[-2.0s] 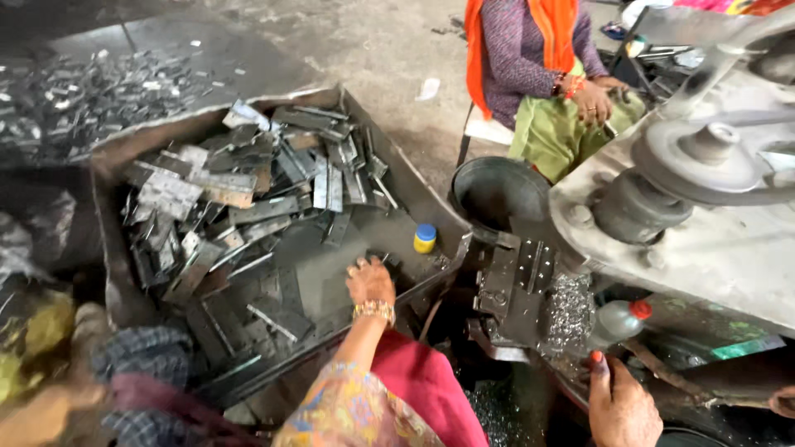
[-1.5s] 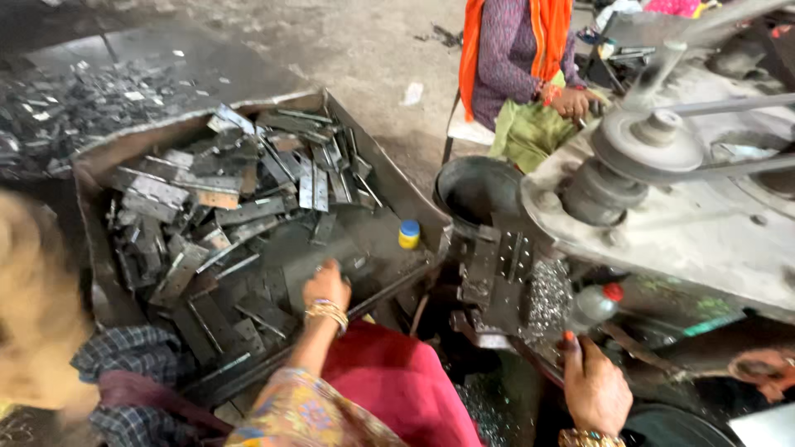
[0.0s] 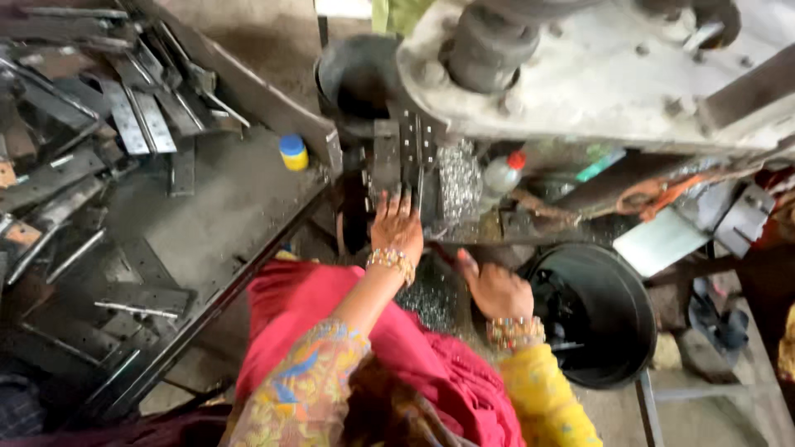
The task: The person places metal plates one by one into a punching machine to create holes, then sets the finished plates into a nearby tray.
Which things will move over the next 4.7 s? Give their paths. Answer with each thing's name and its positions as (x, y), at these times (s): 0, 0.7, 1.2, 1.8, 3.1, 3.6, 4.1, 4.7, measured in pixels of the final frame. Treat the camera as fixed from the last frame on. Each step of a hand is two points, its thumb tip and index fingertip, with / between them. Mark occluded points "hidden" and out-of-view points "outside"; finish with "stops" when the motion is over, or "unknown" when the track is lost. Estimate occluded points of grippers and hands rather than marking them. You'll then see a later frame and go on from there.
machine lever with red grip: (452, 261) (453, 290) (448, 294) (450, 276) (472, 265) (468, 269) stops
dark steel hinge plate: (419, 196) (412, 181) (410, 175) (407, 164) (436, 238) (421, 236) (496, 243) (485, 240)
dark steel hinge plate: (143, 302) (143, 302) (143, 302) (143, 302) (143, 302) (143, 302) (107, 315) (206, 236)
left hand: (416, 227)/(413, 215) (418, 208)/(410, 189) (414, 197)/(410, 179) (402, 181)/(399, 174) (409, 241)/(424, 222) (420, 246)/(431, 234) (189, 266)/(156, 262) (198, 262)/(190, 253)
right hand: (466, 267)/(489, 285) (462, 301)/(475, 306) (460, 308)/(474, 320) (460, 285)/(471, 303) (498, 223)/(494, 235) (492, 228)/(498, 246) (514, 237)/(522, 252) (498, 229)/(507, 238)

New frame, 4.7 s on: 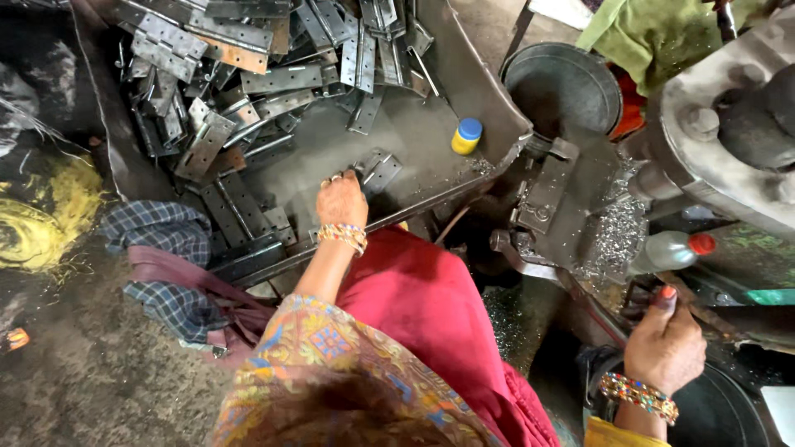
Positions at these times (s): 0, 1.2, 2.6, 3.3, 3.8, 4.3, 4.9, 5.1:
machine lever with red grip: (599, 317) hidden (555, 333) (554, 330) (554, 327) (545, 346) (577, 302) (584, 303)
dark steel hinge plate: (646, 302) (564, 273) (574, 216) (579, 204) (582, 180) (584, 191) (589, 263) (579, 233)
left hand: (352, 191)/(349, 181) (533, 250)/(546, 245) (561, 249)/(555, 235) (569, 224)/(563, 213) (576, 196)/(578, 179) (565, 201)/(568, 185) (571, 261)/(585, 250) (587, 245)/(579, 231)
right hand: (665, 297)/(663, 310) (588, 297)/(608, 278) (549, 351)/(563, 360) (556, 344)/(569, 353) (562, 342)/(575, 351) (544, 353)/(558, 362) (586, 313)/(601, 323) (593, 309)/(601, 320)

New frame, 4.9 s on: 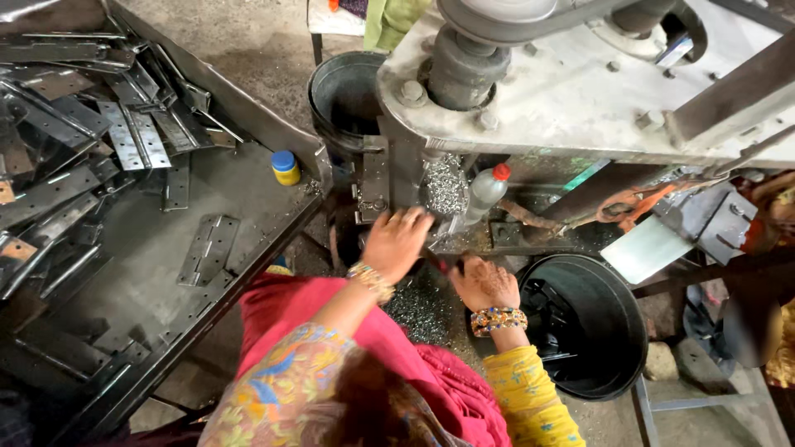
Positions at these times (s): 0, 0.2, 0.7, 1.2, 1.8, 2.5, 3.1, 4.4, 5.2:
machine lever with red grip: (441, 264) (447, 263) (437, 261) (448, 269) (444, 288) (446, 271) (446, 268) (436, 259) (437, 271)
dark steel hinge plate: (429, 230) (417, 208) (395, 198) (397, 189) (402, 171) (402, 162) stops
dark steel hinge plate: (207, 250) (207, 250) (207, 250) (207, 250) (207, 250) (207, 250) (217, 244) (222, 229) (396, 215)
left hand: (418, 234)/(425, 220) (430, 214)/(421, 205) (414, 230)/(406, 231) (409, 215)/(403, 216) (411, 206)/(404, 191) (405, 193)/(401, 193) (268, 257)/(257, 252) (236, 244)/(233, 219) (406, 233)/(403, 216)
right hand: (450, 271)/(467, 272) (454, 265)/(467, 270) (455, 270)/(459, 259) (466, 284)/(478, 287) (458, 295)/(473, 309) (466, 293)/(484, 298) (457, 277)/(477, 272) (445, 266)/(465, 265) (452, 296)/(467, 295)

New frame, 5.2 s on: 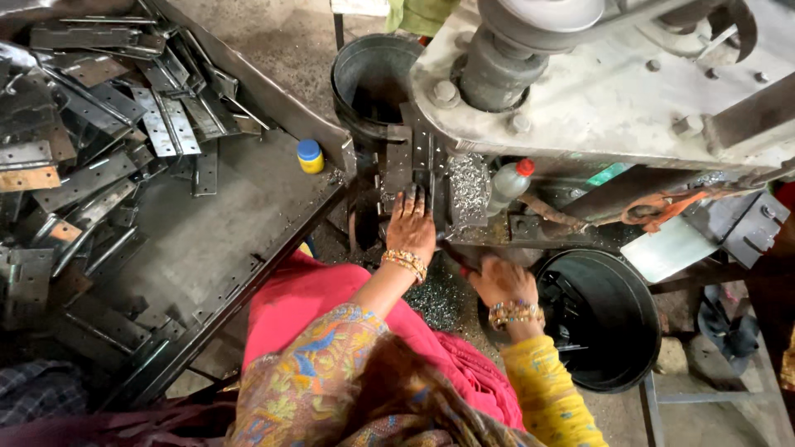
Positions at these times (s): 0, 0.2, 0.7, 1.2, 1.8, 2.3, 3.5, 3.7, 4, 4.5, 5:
machine lever with red grip: (457, 261) (457, 298) (455, 287) (468, 290) (460, 273) (457, 274) (453, 254) (457, 259) (462, 260) (463, 284) (464, 291)
dark steel hinge plate: (422, 205) (422, 196) (421, 174) (432, 178) (424, 170) (420, 168) (428, 203) (436, 227) (432, 198) (425, 193) (423, 184)
left hand: (428, 222)/(425, 204) (426, 223)/(424, 205) (428, 207)/(420, 193) (430, 201)/(424, 187) (425, 193)/(420, 183) (419, 185)/(415, 165) (421, 252)/(416, 222) (430, 235)/(433, 227) (446, 209)/(443, 208) (432, 223)/(427, 223) (432, 217)/(426, 216)
right hand: (472, 286)/(487, 285) (465, 309)/(477, 308) (458, 305)/(476, 310) (464, 293)/(482, 299) (473, 288)/(487, 293) (466, 291)/(483, 293) (465, 260)/(481, 263) (467, 262)/(484, 263) (468, 264)/(485, 266) (471, 293)/(489, 290) (467, 296)/(484, 297)

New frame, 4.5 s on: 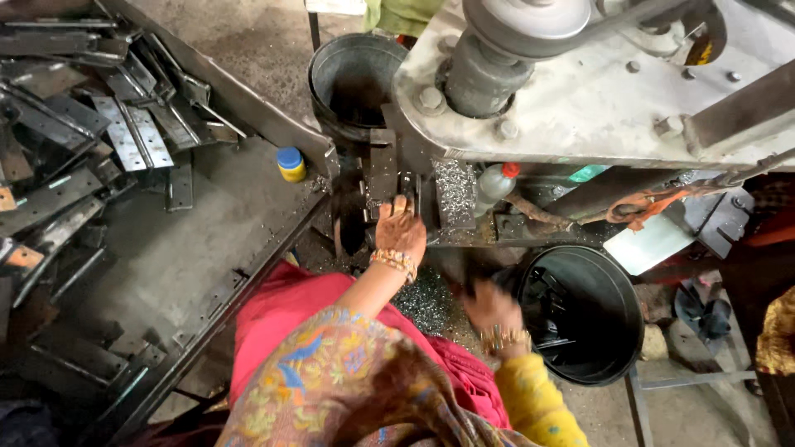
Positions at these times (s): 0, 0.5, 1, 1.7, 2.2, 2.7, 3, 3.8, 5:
machine lever with red grip: (452, 286) (453, 292) (452, 295) (464, 300) (467, 271) (456, 261) (459, 254) (457, 293) (450, 276)
dark steel hinge plate: (412, 196) (410, 187) (410, 168) (414, 170) (407, 161) (407, 161) (407, 161) (407, 161) hidden
shiny steel hinge plate: (133, 134) (133, 134) (133, 134) (133, 134) (133, 134) (167, 173) (157, 194) stops
grey steel hinge plate: (180, 186) (180, 186) (180, 186) (157, 189) (143, 191) (217, 201) (317, 207) (410, 207) (413, 189)
left hand: (419, 225)/(414, 225) (419, 218)/(413, 217) (415, 201)/(410, 193) (412, 191)/(409, 181) (187, 180)/(179, 177) (223, 216)/(222, 213) (303, 211)/(296, 195) (421, 224)/(418, 211) (418, 218)/(412, 206)
right hand: (460, 294)/(477, 290) (456, 298)/(472, 297) (451, 304)/(468, 303) (469, 316)/(489, 311) (486, 270)/(499, 263) (475, 260)/(490, 259) (467, 257)/(484, 256) (458, 305)/(473, 302) (461, 284)/(480, 292)

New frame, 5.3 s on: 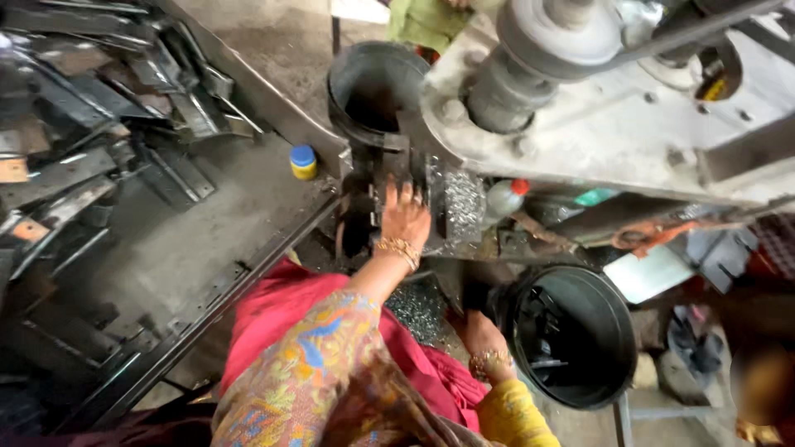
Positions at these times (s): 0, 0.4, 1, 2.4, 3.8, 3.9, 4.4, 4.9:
machine lever with red grip: (450, 305) (449, 313) (451, 276) (455, 294) (446, 307) (448, 288) (456, 290) (464, 277)
grey steel hinge plate: (422, 184) (419, 176) (448, 219) (422, 195) (420, 190) (420, 176) (424, 171) (431, 173)
left hand: (423, 217)/(422, 200) (417, 201)/(417, 185) (440, 236)/(446, 223) (423, 231)/(417, 230) (416, 214)/(410, 212) (417, 208)/(412, 202) (419, 204)/(416, 189) (315, 212)/(308, 200)
right hand: (447, 311)/(461, 320) (448, 321)/(465, 326) (453, 284)/(472, 285) (459, 299)/(474, 300) (454, 314)/(471, 316) (459, 312)/(477, 314) (458, 307)/(479, 310) (479, 284)/(502, 281)

